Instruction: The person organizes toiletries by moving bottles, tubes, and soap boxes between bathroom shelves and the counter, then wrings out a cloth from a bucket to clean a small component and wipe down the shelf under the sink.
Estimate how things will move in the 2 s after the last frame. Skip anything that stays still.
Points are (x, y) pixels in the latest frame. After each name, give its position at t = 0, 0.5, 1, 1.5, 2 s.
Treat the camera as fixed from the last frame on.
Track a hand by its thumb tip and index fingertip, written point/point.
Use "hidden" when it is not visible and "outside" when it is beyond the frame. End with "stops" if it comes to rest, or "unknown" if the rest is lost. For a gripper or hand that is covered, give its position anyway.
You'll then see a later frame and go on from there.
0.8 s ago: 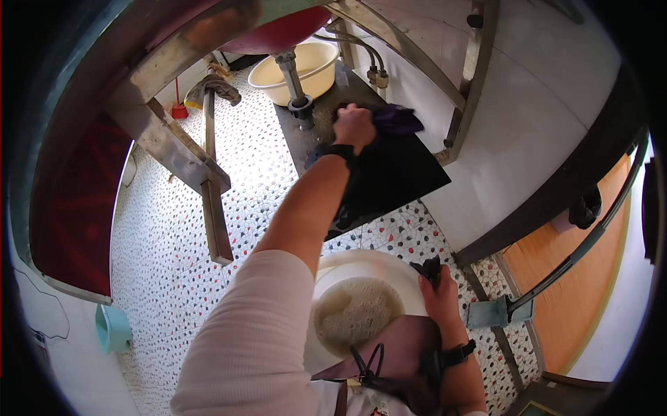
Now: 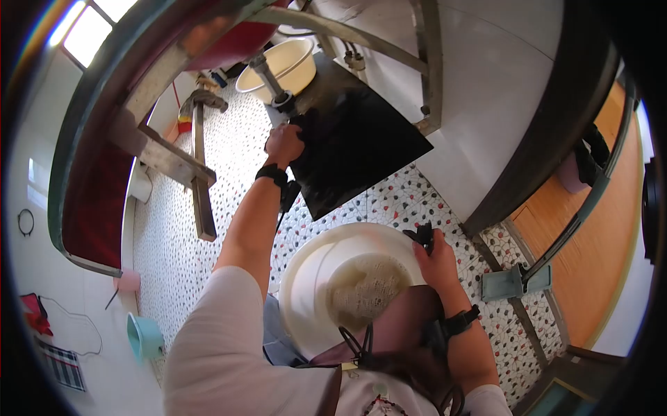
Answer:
dark purple cloth: (311, 129) (324, 176) (375, 166) (386, 104) (359, 91)
left hand: (296, 142)/(298, 130) (318, 202)/(330, 188) (370, 188)/(378, 180) (377, 96)/(378, 89) (359, 86)/(357, 73)

